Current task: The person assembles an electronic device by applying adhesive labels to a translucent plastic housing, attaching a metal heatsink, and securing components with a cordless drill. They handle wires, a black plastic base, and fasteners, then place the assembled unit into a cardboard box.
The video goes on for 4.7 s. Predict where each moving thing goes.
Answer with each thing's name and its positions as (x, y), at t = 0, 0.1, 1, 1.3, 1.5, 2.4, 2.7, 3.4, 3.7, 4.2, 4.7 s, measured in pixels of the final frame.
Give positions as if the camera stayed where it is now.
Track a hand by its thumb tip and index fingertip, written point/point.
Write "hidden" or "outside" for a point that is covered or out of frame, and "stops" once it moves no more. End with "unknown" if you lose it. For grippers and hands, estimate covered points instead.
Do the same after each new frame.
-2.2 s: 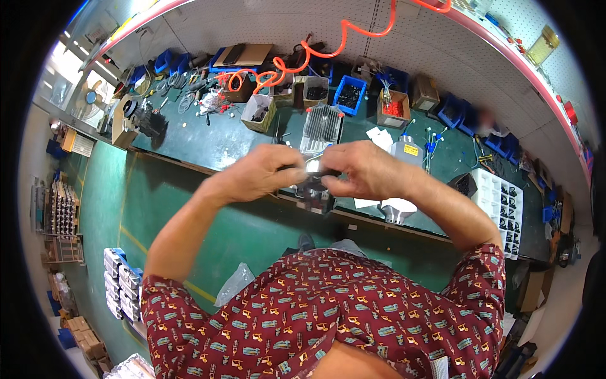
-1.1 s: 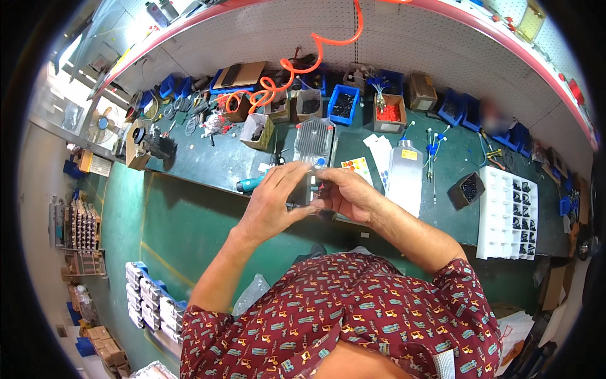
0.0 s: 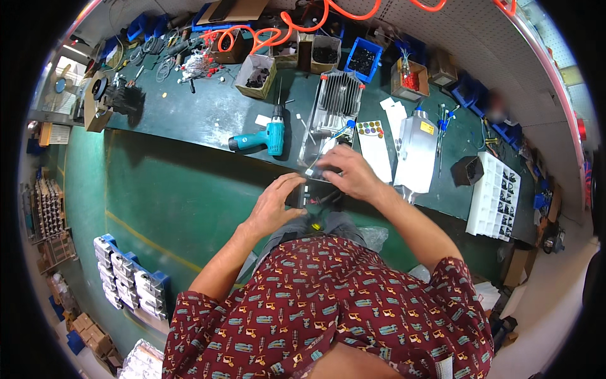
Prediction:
black plastic control module with cable: (312, 192) (308, 192) (319, 166) (321, 165) (322, 165) (324, 165) (323, 174) (339, 183) (378, 167) (375, 158) (370, 159)
small round red sticker: hidden hidden hidden hidden hidden hidden hidden hidden (378, 137) (373, 142) (364, 145)
left hand: (302, 212)/(303, 181) (300, 211)/(303, 180) (312, 175)/(317, 140) (315, 175)/(319, 139) (315, 175)/(320, 138) (321, 177)/(325, 136) (330, 194)/(324, 151) (378, 139)/(374, 132) (376, 141)/(377, 134) (370, 145)/(372, 140) (357, 148)/(358, 145)
right hand: (326, 177)/(322, 168) (319, 175)/(311, 166) (327, 153)/(327, 156) (331, 152)/(329, 156) (331, 151)/(329, 155) (331, 150)/(331, 154) (331, 172)/(335, 166) (352, 181)/(348, 174) (389, 153)/(380, 158) (384, 143)/(376, 147) (379, 143)/(373, 154)

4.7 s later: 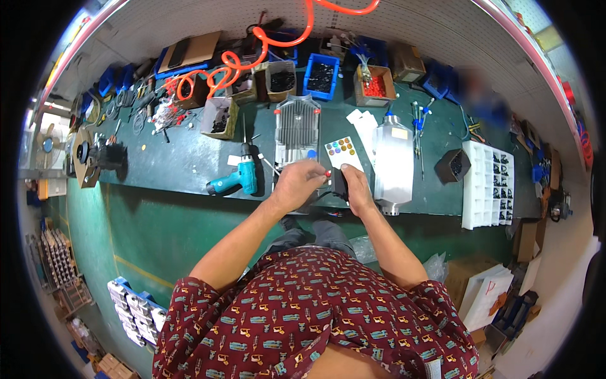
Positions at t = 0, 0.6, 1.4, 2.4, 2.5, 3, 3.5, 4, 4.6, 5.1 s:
black plastic control module with cable: (339, 184) (325, 186) (339, 183) (333, 184) (332, 184) (309, 190) (299, 201) (297, 183) stops
left hand: (322, 178)/(323, 174) (287, 173)/(285, 173) (282, 162)/(281, 161) (311, 185)/(309, 180) (311, 185)/(310, 180) (304, 199)/(302, 198) (290, 192)/(293, 185) (288, 173)/(287, 178) stops
right hand: (345, 166)/(342, 178) (329, 174)/(330, 185) (337, 166)/(335, 176) (333, 165)/(327, 176) (332, 165)/(327, 177) (317, 184)/(322, 188) (311, 180)/(305, 178) (314, 181)/(315, 183) (310, 183)/(318, 183) (311, 186)/(318, 178)

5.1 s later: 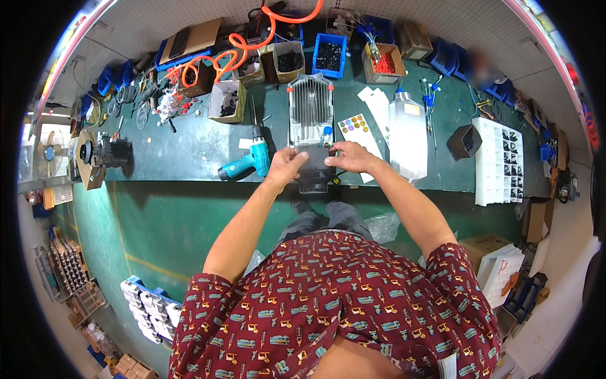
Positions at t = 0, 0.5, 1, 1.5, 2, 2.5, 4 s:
right hand: (326, 164)/(332, 156) (338, 172)/(336, 165) (342, 160)/(345, 168) (335, 158)/(337, 164) (331, 156)/(336, 165) (333, 161)/(338, 167) (336, 159)/(338, 162)

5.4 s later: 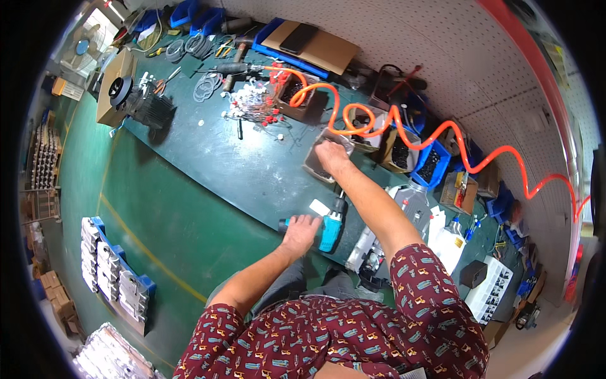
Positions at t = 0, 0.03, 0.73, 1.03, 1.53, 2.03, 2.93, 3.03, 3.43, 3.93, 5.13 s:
teal cordless drill: (328, 228) (328, 228) (317, 237) (289, 260) (314, 292) (317, 290) (401, 263) (413, 265) (423, 264) (432, 255) (294, 192)
small black screw: hidden hidden (376, 209) (405, 252) (406, 266) (397, 273) hidden hidden hidden hidden hidden
left hand: (309, 232)/(318, 217) (310, 232)/(319, 218) (303, 247)/(311, 224) (289, 275)/(297, 261) (326, 305)/(328, 290) (329, 308)/(327, 294) (386, 287)/(394, 262) (395, 285)/(406, 262) (404, 280)/(414, 260) (413, 290)/(413, 265) (311, 185)/(315, 166)
right hand: (327, 158)/(324, 156) (327, 158)/(325, 156) (374, 213)/(376, 208) (405, 256)/(407, 248) (409, 272)/(410, 262) (403, 276)/(401, 267) (373, 263)/(392, 257) (367, 264)/(388, 259) (367, 263)/(383, 260) (369, 266)/(383, 262) (390, 309)/(388, 308)

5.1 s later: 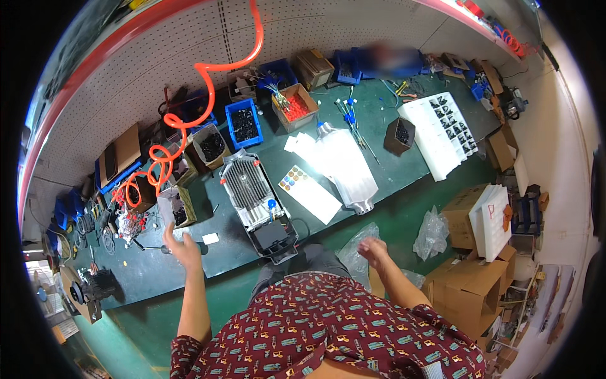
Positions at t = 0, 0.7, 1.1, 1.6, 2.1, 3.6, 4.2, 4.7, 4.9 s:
silver housing cover with yellow label: (347, 168) (342, 169) (356, 160) (251, 199) (250, 207) (249, 207) (267, 203) (255, 205) (255, 205)
left hand: (185, 235)/(173, 224) (328, 128)/(320, 125) (337, 107)/(328, 102) (221, 112)/(220, 118) (230, 129)/(228, 133) (234, 143)/(236, 153) (214, 184)/(206, 170) (206, 262)/(181, 255) (200, 262)/(177, 257)
right hand: (362, 239)/(361, 239) (358, 213)/(353, 216) (378, 214)/(374, 215) (287, 254)/(285, 258) (277, 258)/(275, 266) (281, 258)/(281, 264) (300, 255)/(300, 259) (261, 178)/(260, 169) (223, 155)/(219, 149)

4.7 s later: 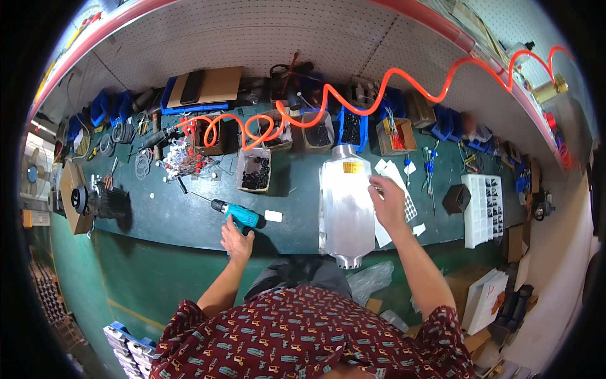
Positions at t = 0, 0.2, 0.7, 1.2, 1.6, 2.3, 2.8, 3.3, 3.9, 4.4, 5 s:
teal cordless drill: (241, 216) (239, 216) (237, 221) (239, 218) (232, 219) (319, 225) (333, 218) (361, 132) (373, 142) (364, 140) (364, 151)
bunch of black screws: hidden hidden hidden (333, 127) (377, 169) (375, 178) (380, 181) hidden hidden (329, 204) (353, 193)
left hand: (250, 234)/(228, 216) (243, 232)/(222, 216) (244, 239)/(224, 221) (243, 235)/(223, 218) (236, 235)/(216, 218) (334, 235)/(327, 230) (345, 231)/(339, 224) (372, 157)/(361, 139) (376, 160)/(373, 146) (368, 161)/(367, 147) (378, 179)/(370, 161)
right hand: (370, 188)/(371, 180) (335, 148)/(332, 141) (313, 137)/(315, 137) (329, 122)/(329, 121) (378, 158)/(375, 157) (380, 175)/(376, 170) (385, 177)/(380, 175) (354, 169)/(346, 162) (341, 190)/(339, 199) (320, 193)/(327, 206) (349, 179)/(351, 187)

